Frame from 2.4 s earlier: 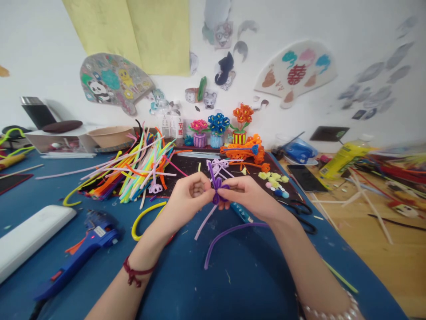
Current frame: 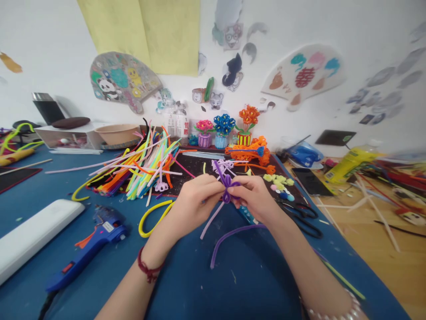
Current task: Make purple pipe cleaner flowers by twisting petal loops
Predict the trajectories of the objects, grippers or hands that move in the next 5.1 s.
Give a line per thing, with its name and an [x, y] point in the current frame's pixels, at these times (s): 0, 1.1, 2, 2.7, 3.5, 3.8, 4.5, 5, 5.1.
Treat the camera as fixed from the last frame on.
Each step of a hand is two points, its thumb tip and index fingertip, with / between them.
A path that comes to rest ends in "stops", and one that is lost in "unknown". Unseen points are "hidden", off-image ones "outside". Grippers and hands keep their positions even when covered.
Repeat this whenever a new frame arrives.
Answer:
dark purple pipe cleaner flower: [227, 187] [219, 183] [224, 188] [222, 180] [224, 185] [226, 188] [230, 181] stops
left hand: [224, 192]/[228, 199] [222, 185]/[220, 186] [226, 190]/[221, 191] [217, 177]/[217, 192] [223, 190]/[220, 196] [223, 191]/[227, 199] [229, 187]/[227, 195] [228, 187]/[227, 203] [225, 184]/[224, 196]
right hand: [226, 191]/[229, 197] [224, 188]/[219, 193] [222, 192]/[225, 199] [226, 186]/[228, 194] [222, 192]/[225, 198] [227, 190]/[232, 198] [230, 183]/[237, 193] [230, 181]/[233, 189] [230, 183]/[234, 190]

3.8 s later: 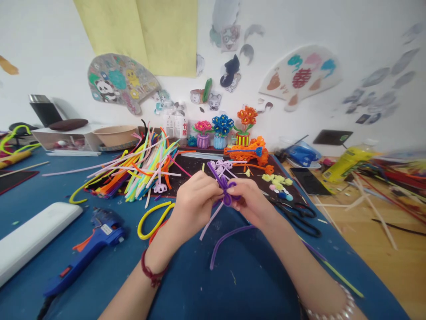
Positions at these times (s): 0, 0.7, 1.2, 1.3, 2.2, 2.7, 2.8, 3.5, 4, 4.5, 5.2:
dark purple pipe cleaner flower: [225, 188] [229, 182] [229, 180] [229, 181] [223, 179] [222, 181] [222, 181] [228, 179] [226, 175] [223, 183] [224, 187]
left hand: [222, 191]/[226, 200] [228, 188]/[226, 195] [227, 188]/[226, 204] [224, 185]/[223, 196] [225, 189]/[222, 192] [226, 192]/[225, 201] [227, 192]/[225, 201] [226, 189]/[225, 188] [222, 187]/[219, 193] [217, 185]/[213, 192] [221, 189]/[216, 196]
right hand: [226, 190]/[232, 199] [229, 183]/[236, 193] [229, 182]/[232, 189] [229, 183]/[233, 190] [223, 191]/[224, 194] [221, 186]/[221, 185] [222, 187]/[221, 185] [223, 188]/[225, 187] [226, 181]/[228, 185] [225, 184]/[226, 187] [226, 189]/[225, 190]

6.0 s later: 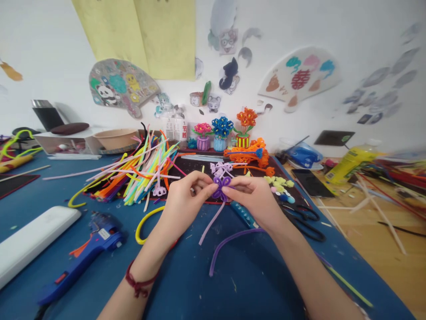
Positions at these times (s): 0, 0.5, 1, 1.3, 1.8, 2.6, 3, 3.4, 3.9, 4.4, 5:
left hand: [217, 186]/[212, 188] [220, 190]/[216, 188] [220, 189]/[217, 188] [219, 192]/[218, 192] [220, 193]/[217, 194] [219, 191]/[221, 193] [220, 198]/[229, 196] [218, 186]/[217, 186] [221, 189]/[219, 186] [222, 192]/[220, 191] [221, 194]/[223, 194]
right hand: [221, 193]/[225, 191] [221, 189]/[223, 191] [221, 187]/[223, 191] [221, 192]/[223, 197] [222, 191]/[222, 198] [221, 190]/[225, 193] [226, 192]/[235, 199] [228, 183]/[231, 189] [225, 188]/[225, 192] [224, 191]/[222, 195] [226, 192]/[227, 198]

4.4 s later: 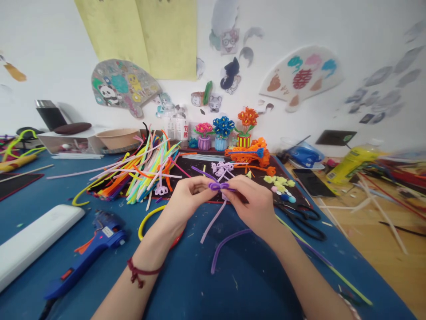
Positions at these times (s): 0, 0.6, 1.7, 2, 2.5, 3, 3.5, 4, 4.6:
dark purple pipe cleaner flower: [219, 186] [228, 192] [220, 188] [221, 189] [225, 189] [226, 187] [224, 187] [226, 200] [224, 193]
right hand: [226, 190]/[224, 194] [228, 191]/[229, 197] [227, 187]/[222, 192] [226, 189]/[223, 194] [225, 191]/[225, 193] [225, 190]/[226, 191] [223, 191]/[225, 195] [226, 200]/[222, 205] [224, 183]/[225, 193]

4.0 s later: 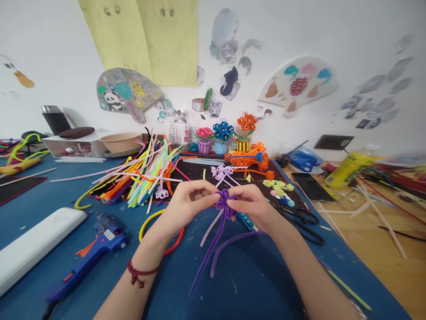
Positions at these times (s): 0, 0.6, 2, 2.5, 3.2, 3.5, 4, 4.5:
dark purple pipe cleaner flower: [225, 204] [223, 197] [218, 184] [222, 189] [217, 182] [216, 181] [218, 179] [221, 181]
left hand: [223, 198]/[221, 201] [224, 195]/[220, 197] [222, 190]/[220, 198] [225, 193]/[222, 199] [220, 184]/[220, 191] [217, 183]/[215, 192] [214, 183]/[217, 199] [219, 196]/[211, 167]
right hand: [225, 203]/[222, 208] [223, 186]/[224, 197] [222, 190]/[221, 207] [227, 189]/[238, 211] [221, 193]/[226, 203] [216, 194]/[218, 200] [218, 194]/[219, 185] [222, 194]/[218, 199]

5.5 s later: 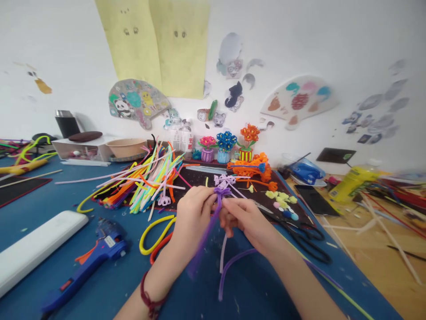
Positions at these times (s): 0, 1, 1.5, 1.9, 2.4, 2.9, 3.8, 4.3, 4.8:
dark purple pipe cleaner flower: [222, 192] [227, 195] [221, 188] [225, 193] [227, 193] [227, 194] [230, 189] [226, 195] [225, 191]
left hand: [214, 196]/[220, 198] [220, 199]/[225, 201] [218, 194]/[219, 201] [222, 198]/[219, 192] [221, 201]/[225, 200] [223, 210]/[230, 201] [217, 198]/[223, 195] [226, 198]/[224, 210] [223, 198]/[225, 199]
right hand: [222, 198]/[219, 220] [222, 200]/[224, 213] [226, 196]/[230, 193] [225, 199]/[225, 201] [228, 201]/[226, 203] [229, 202]/[229, 208] [233, 195]/[230, 196] [232, 198]/[224, 196] [227, 201]/[222, 197]

